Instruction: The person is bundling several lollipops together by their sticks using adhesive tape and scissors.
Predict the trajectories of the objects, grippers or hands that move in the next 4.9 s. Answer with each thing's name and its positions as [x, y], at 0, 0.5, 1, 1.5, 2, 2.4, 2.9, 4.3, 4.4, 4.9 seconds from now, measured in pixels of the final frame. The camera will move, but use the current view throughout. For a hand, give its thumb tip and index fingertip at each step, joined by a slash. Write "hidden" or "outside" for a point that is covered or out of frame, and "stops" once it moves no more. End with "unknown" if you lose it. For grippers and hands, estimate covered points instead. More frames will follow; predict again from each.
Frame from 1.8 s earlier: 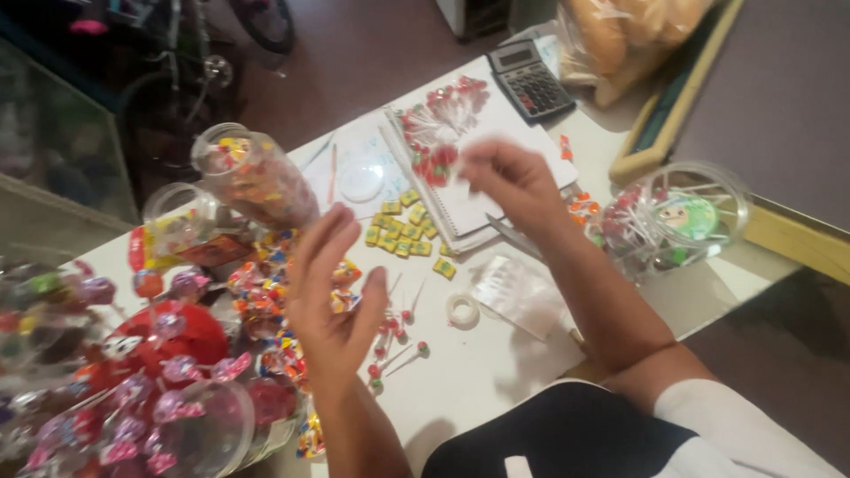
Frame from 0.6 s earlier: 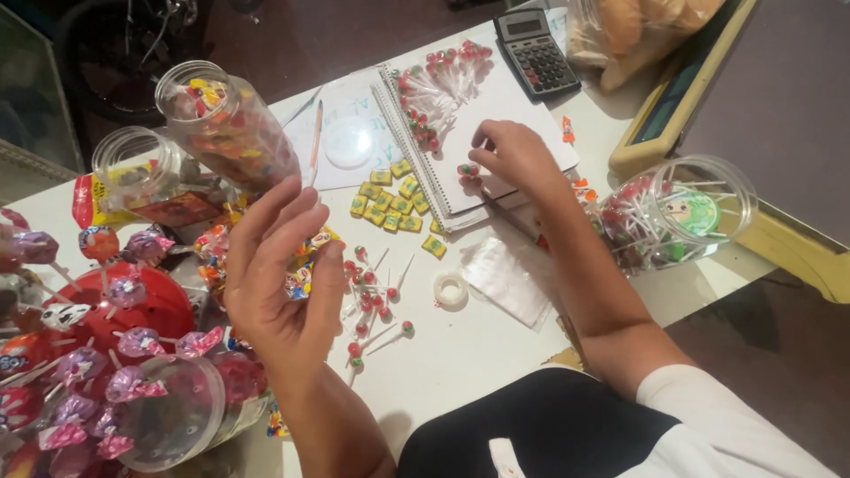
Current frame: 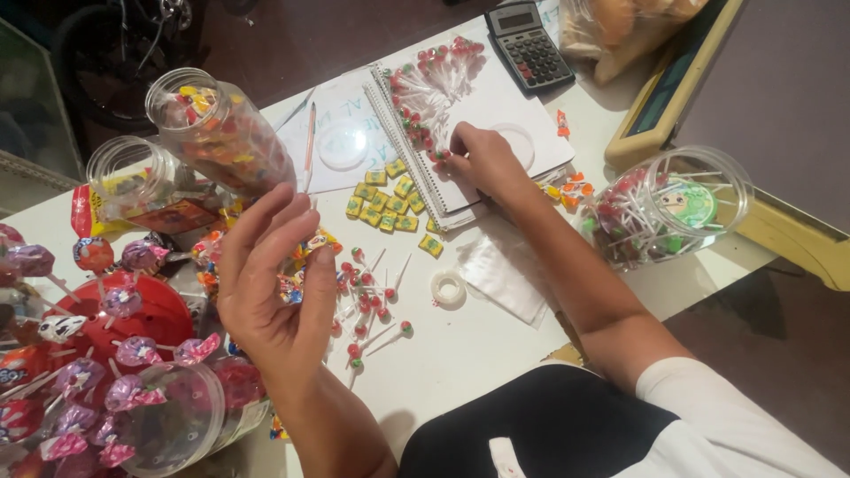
left hand: [321, 246]/[312, 219] [448, 337]/[368, 205] [524, 434]/[420, 215] [521, 460]/[426, 243] [514, 345]/[519, 340] [433, 431]/[444, 451] [345, 231]/[200, 181] [325, 238]/[313, 218] [321, 239]/[315, 233] [316, 242]/[314, 235]
right hand: [446, 158]/[458, 157] [491, 271]/[454, 120] [543, 436]/[427, 214] [549, 444]/[435, 232] [579, 371]/[569, 313] [505, 402]/[524, 445] [404, 199]/[398, 140] [361, 245]/[362, 249] [364, 261]/[360, 251] [405, 273]/[412, 270]

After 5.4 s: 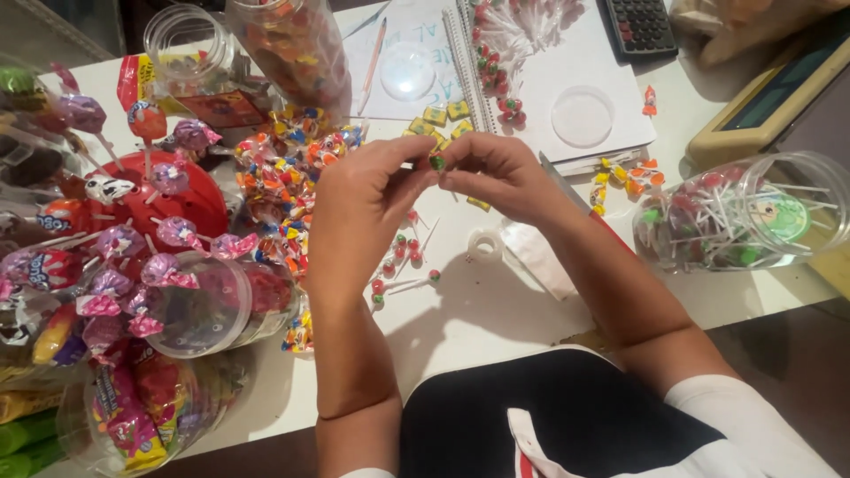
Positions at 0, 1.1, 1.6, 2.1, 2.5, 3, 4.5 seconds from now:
bunch of red and green lollipops: [437, 163] [483, 104] [473, 108] [455, 120] [444, 137] [451, 135] [500, 106]
left hand: [431, 172]/[435, 149] [407, 212]/[394, 194] [395, 197]/[396, 194] [426, 159]/[427, 138] [424, 145]/[436, 106] [440, 150]/[450, 127] [487, 158]/[490, 144]
right hand: [446, 178]/[443, 174] [477, 131]/[484, 113] [475, 127]/[479, 108] [462, 140]/[462, 118] [446, 164]/[445, 146] [458, 144]/[450, 137] [487, 146]/[495, 118]

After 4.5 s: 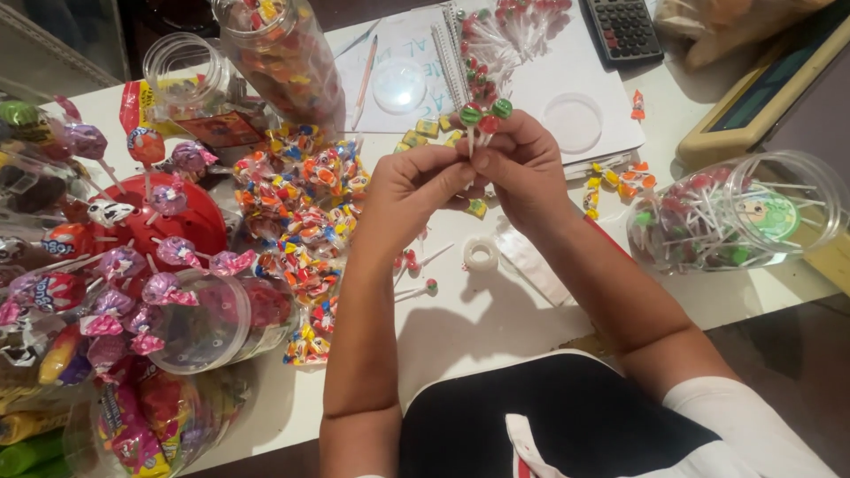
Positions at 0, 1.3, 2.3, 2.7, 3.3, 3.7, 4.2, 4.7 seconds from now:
bunch of red and green lollipops: [485, 118] [457, 148] [483, 135] [498, 116] [487, 115] [487, 115] [471, 116] [399, 94]
left hand: [474, 169]/[478, 155] [433, 163]/[443, 153] [461, 160]/[466, 142] [470, 153]/[475, 132] [458, 146]/[462, 122] [458, 150]/[467, 125] [441, 150]/[458, 134] [379, 137]/[400, 126]
right hand: [474, 157]/[481, 130] [428, 212]/[435, 212] [481, 150]/[480, 144] [486, 141]/[489, 140] [469, 148]/[472, 147] [464, 147]/[471, 145] [453, 180]/[466, 160] [439, 256]/[446, 257]

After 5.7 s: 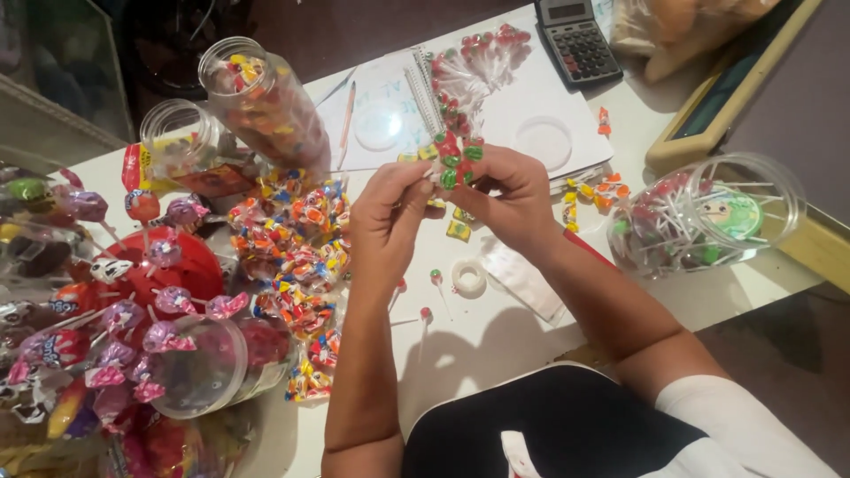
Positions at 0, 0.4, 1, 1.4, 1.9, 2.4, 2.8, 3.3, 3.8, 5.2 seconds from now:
bunch of red and green lollipops: [456, 159] [458, 162] [482, 171] [493, 181] [500, 188] [496, 200] [487, 212] [483, 199] [495, 201] [432, 211]
left hand: [424, 181]/[433, 161] [433, 183]/[445, 163] [449, 190]/[461, 168] [468, 202]/[479, 187] [473, 209]/[489, 195] [485, 215]/[490, 204] [486, 231]/[492, 207] [485, 233]/[491, 216] [487, 237]/[507, 228] [446, 211]/[441, 189]
right hand: [436, 188]/[442, 186] [450, 180]/[454, 179] [465, 191]/[472, 151] [477, 198]/[448, 159] [475, 202]/[450, 207] [486, 215]/[445, 192] [474, 232]/[444, 213] [476, 217]/[439, 215] [483, 217]/[451, 230] [440, 243]/[436, 229]

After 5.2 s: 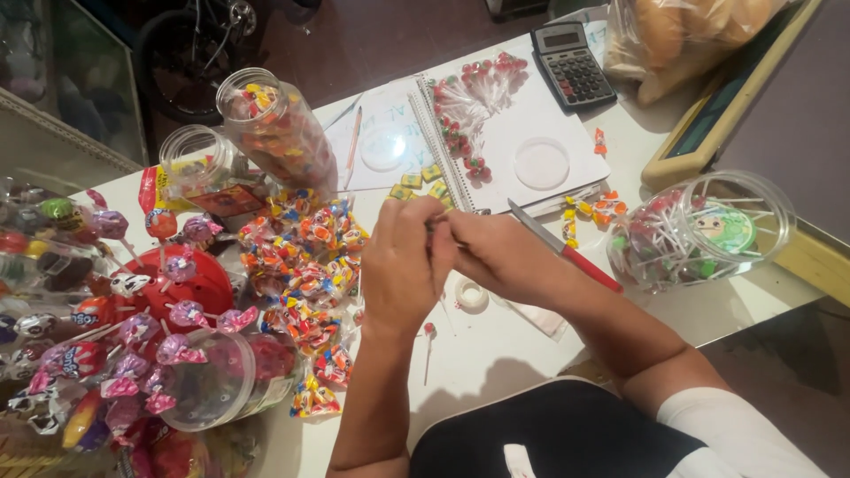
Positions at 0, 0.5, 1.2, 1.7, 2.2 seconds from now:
bunch of red and green lollipops: [433, 226] [409, 229] [443, 202] [365, 181] [368, 201]
left hand: [446, 225]/[441, 205] [435, 225]/[405, 189] [448, 219]/[471, 229] [382, 207]/[408, 200] [380, 227]/[402, 230]
right hand: [441, 256]/[437, 243] [447, 238]/[444, 221] [455, 214]/[461, 206] [433, 247]/[428, 225] [480, 290]/[480, 286]

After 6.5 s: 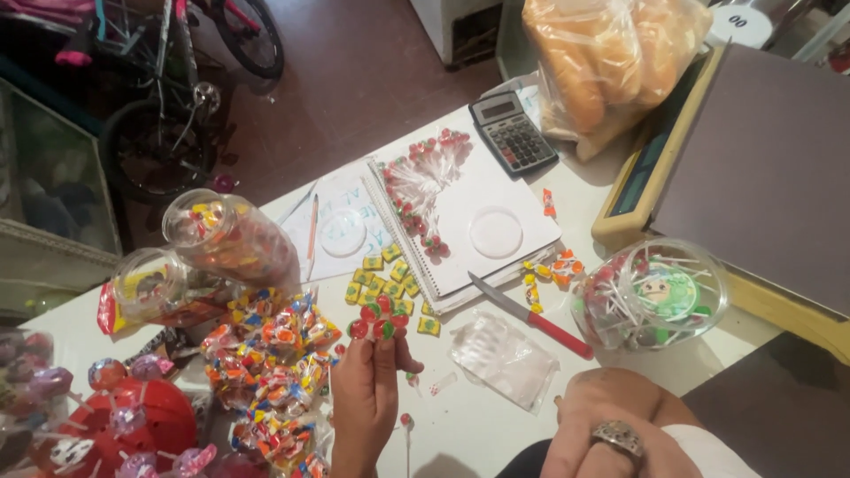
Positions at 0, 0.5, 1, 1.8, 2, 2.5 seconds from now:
bunch of red and green lollipops: [379, 320] [383, 322] [378, 316] [375, 318] [357, 317] [355, 324]
roll of clear adhesive tape: hidden hidden hidden hidden [482, 383] [399, 318]
left hand: [385, 341]/[407, 348] [388, 344]/[405, 346] [383, 337]/[403, 341] [383, 335]/[405, 329] [368, 338]/[392, 326] [362, 349]/[381, 350]
right hand: [613, 435]/[617, 441] [674, 470]/outside outside outside [468, 425]/[469, 403] [375, 344]/[366, 327]

